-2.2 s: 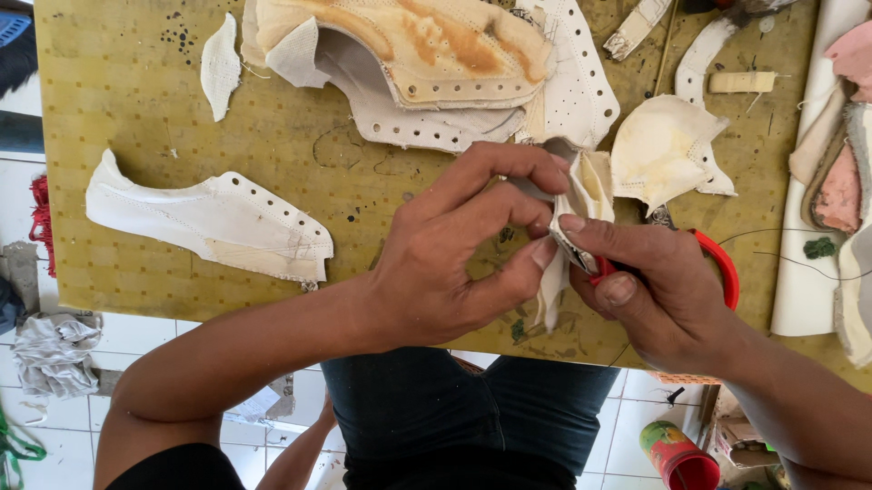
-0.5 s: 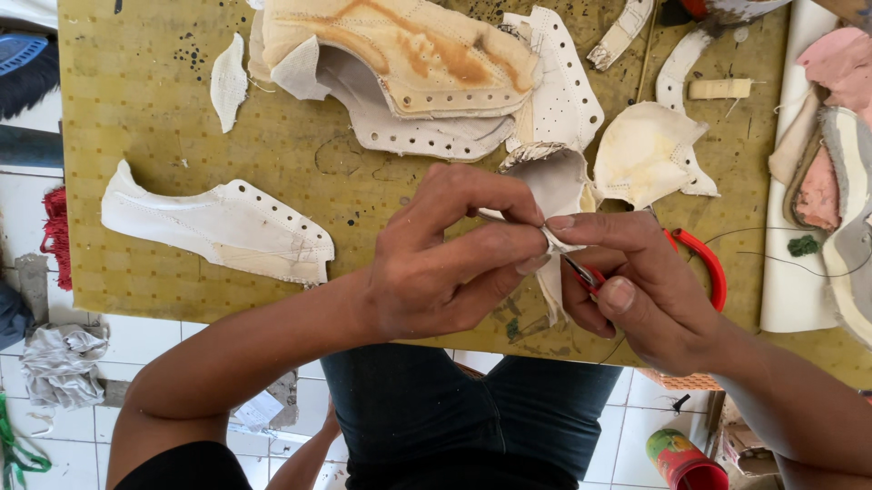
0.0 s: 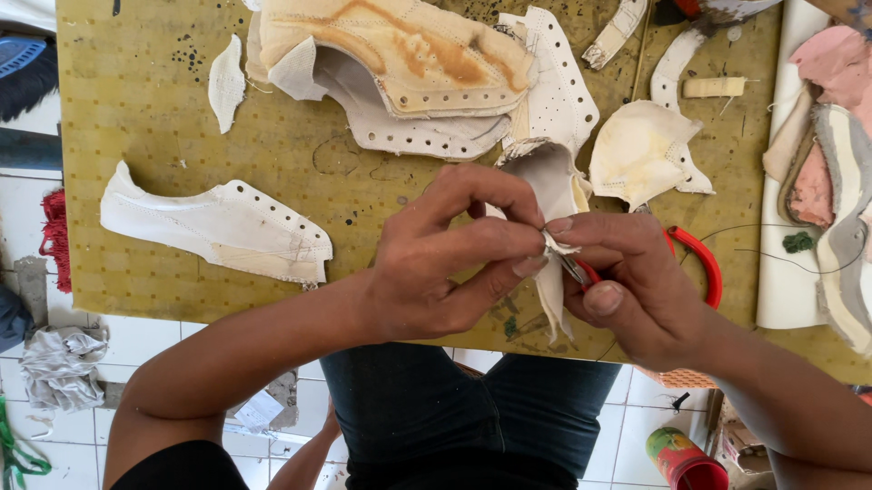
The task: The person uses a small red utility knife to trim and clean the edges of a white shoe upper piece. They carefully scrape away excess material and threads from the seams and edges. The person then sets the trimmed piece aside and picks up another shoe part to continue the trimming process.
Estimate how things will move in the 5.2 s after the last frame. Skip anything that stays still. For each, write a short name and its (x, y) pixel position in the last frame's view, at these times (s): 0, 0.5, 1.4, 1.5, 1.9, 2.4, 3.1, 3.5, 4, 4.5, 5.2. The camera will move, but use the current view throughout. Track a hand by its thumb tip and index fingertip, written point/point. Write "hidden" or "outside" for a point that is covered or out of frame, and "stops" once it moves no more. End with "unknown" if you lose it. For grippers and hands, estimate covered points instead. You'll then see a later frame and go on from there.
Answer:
white curved shoe upper piece: (552, 207) (551, 217) (544, 202) (546, 200) (547, 201) (548, 196) (541, 186) (549, 195) (546, 200) (550, 200) (551, 204)
small red utility knife: (583, 272) (585, 272) (580, 274) (578, 271) (588, 282) (579, 281) (581, 262) (596, 274) (584, 273) (591, 275) (596, 286)
left hand: (535, 249)/(539, 250) (545, 267)/(549, 236) (531, 261)/(530, 249) (523, 261)/(527, 247) (525, 266)/(535, 251) (513, 261)/(530, 258) (544, 245)/(531, 220) (522, 245)/(536, 245) (524, 249)/(534, 242) (527, 261)/(537, 249) (523, 270)/(536, 264)
right hand: (598, 298)/(562, 239) (601, 299)/(559, 233) (583, 299)/(553, 231) (584, 293)/(548, 227) (611, 298)/(551, 240) (591, 301)/(547, 238) (596, 277)/(564, 204) (624, 269)/(556, 221) (598, 296)/(556, 221) (610, 294)/(553, 229) (617, 305)/(552, 238)

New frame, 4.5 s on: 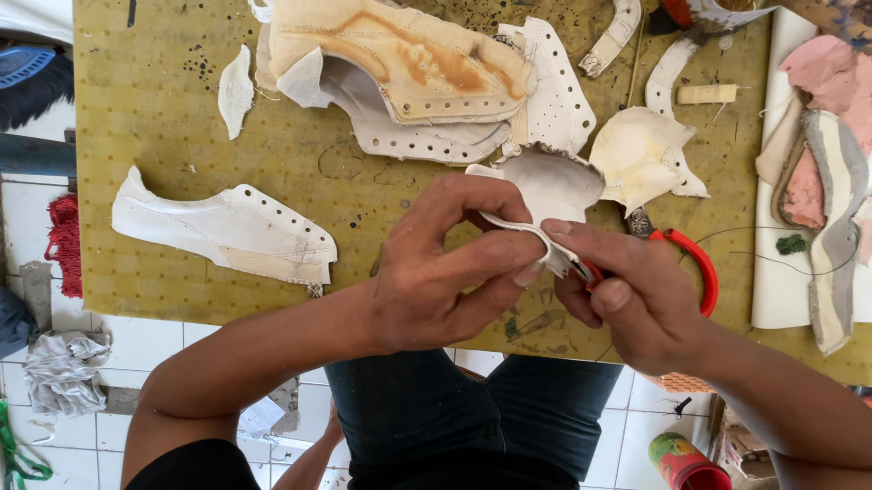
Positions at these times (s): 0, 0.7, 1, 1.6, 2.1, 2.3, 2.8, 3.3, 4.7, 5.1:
white curved shoe upper piece: (548, 201) (549, 205) (550, 205) (547, 207) (554, 209) (555, 210) (561, 219) (561, 223) (547, 228) (550, 222)
small red utility knife: (589, 274) (593, 284) (590, 283) (589, 280) (600, 285) (593, 292) (597, 292) (589, 291) (589, 288) (582, 290)
left hand: (526, 259)/(535, 248) (522, 268)/(535, 262) (527, 266)/(534, 261) (529, 265)/(535, 262) (532, 266)/(543, 276) (531, 266)/(543, 276) (537, 277)/(548, 286) (555, 299)/(526, 270) (534, 268)/(532, 264) (532, 271)/(525, 269)
right hand: (607, 292)/(552, 230) (614, 302)/(551, 238) (611, 302)/(554, 240) (603, 299)/(556, 238) (625, 288)/(558, 242) (610, 311)/(554, 250) (607, 311)/(561, 257) (591, 308)/(551, 248) (615, 297)/(558, 236) (581, 308)/(557, 240)

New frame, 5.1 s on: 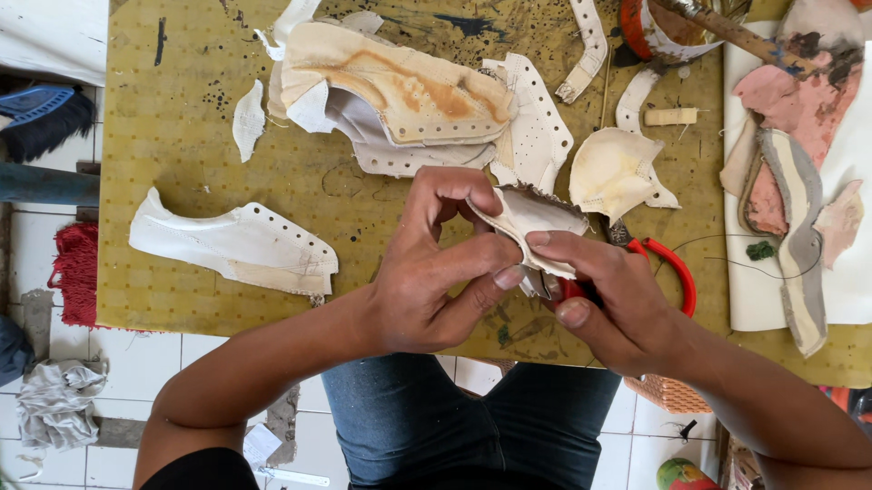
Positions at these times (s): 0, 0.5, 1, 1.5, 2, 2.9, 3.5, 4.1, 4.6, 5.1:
right hand: (564, 305)/(540, 244) (561, 306)/(546, 250) (569, 309)/(545, 250) (579, 311)/(537, 248) (562, 312)/(555, 255) (569, 310)/(540, 246) (568, 309)/(542, 253) (574, 318)/(535, 253) (573, 312)/(549, 250) (573, 313)/(547, 252)

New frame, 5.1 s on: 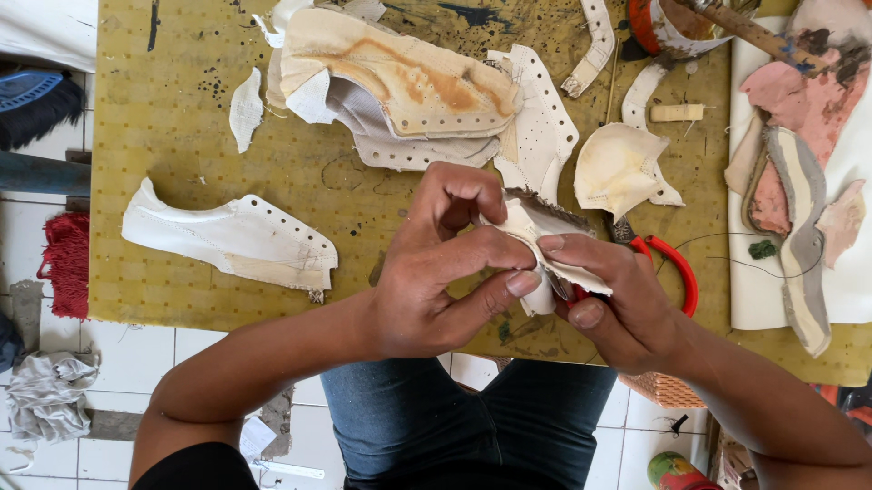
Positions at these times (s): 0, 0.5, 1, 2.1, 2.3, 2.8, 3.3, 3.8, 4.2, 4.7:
left hand: (529, 273)/(527, 264) (532, 275)/(529, 270) (532, 274)/(535, 269) (530, 277)/(533, 273) (534, 289)/(540, 281) (523, 267)/(527, 267) (537, 258)/(528, 256) (530, 263)/(526, 257) (536, 270)/(528, 264) (534, 273)/(532, 268)
right hand: (579, 310)/(552, 248) (572, 301)/(551, 247) (586, 310)/(549, 249) (587, 310)/(546, 251) (587, 314)/(555, 258) (605, 298)/(550, 244) (597, 296)/(546, 248) (570, 304)/(555, 245) stops

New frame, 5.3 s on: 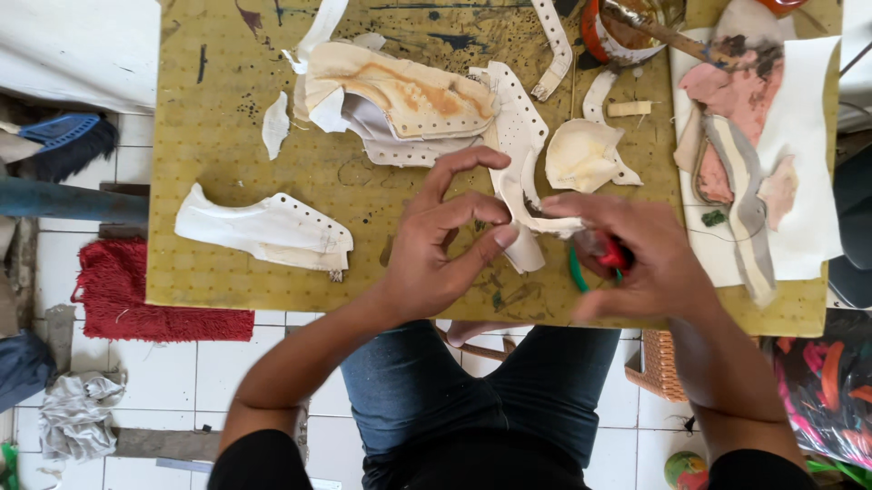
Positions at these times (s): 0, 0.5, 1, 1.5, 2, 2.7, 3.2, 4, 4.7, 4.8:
white curved shoe upper piece: (526, 214) (548, 337) (595, 402) (629, 413) (633, 381) (636, 382) (640, 385) (645, 383) (642, 379) (638, 374)
small red utility knife: (605, 249) (617, 333) (674, 456) (629, 449) (634, 417) (644, 433) (641, 431) (640, 433) (635, 424) (633, 418)
left hand: (511, 226)/(506, 232) (543, 360)/(546, 351) (573, 425)/(591, 404) outside/(623, 444) (600, 454)/(616, 409) (610, 450)/(640, 415) (619, 456)/(649, 425) (625, 471)/(648, 414) (619, 461)/(642, 398) (618, 457)/(637, 395)
right hand: (578, 319)/(547, 210) (571, 333)/(583, 313) (652, 456)/(645, 422) (631, 433)/(642, 430) (641, 391)/(640, 400) (662, 412)/(656, 420) (652, 411)/(650, 418) (648, 407)/(650, 415) (653, 413)/(641, 403) (648, 403)/(645, 399)

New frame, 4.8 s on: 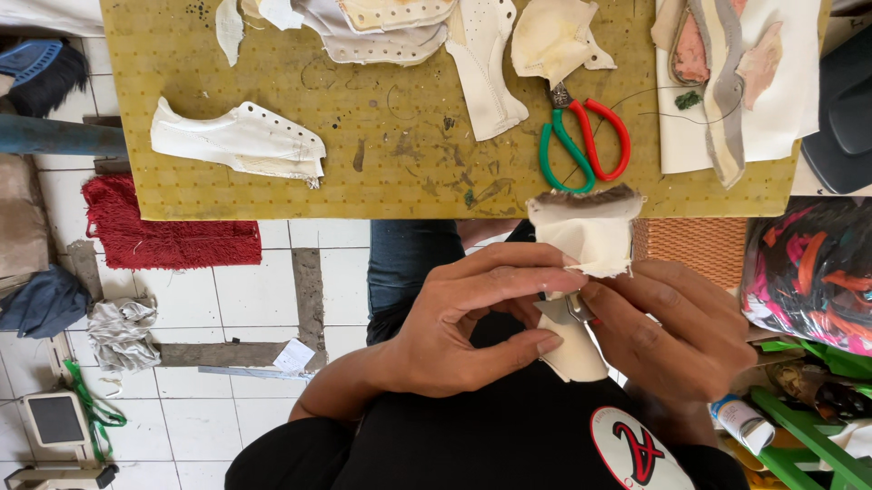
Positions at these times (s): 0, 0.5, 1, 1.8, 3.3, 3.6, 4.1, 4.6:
white curved shoe upper piece: (580, 267) (572, 261) (574, 255) (564, 243) (551, 237) (559, 240) (549, 247) (558, 282)
small red utility knife: (578, 308) (579, 318) (581, 302) (581, 308) (577, 298) (569, 293) (615, 296) (658, 278)
left hand: (558, 339)/(574, 282) (552, 342)/(567, 278) (551, 338)/(566, 277) (553, 333)/(569, 263) (550, 334)/(564, 255) (550, 331)/(565, 260) (545, 329)/(558, 246) (536, 317)/(552, 293)
right hand: (591, 293)/(590, 291) (588, 310)/(589, 301) (589, 278)/(590, 285) (598, 290)/(591, 293) (589, 285)/(583, 284) (585, 273)/(576, 279) (596, 284)/(605, 274) (558, 266)/(594, 237)

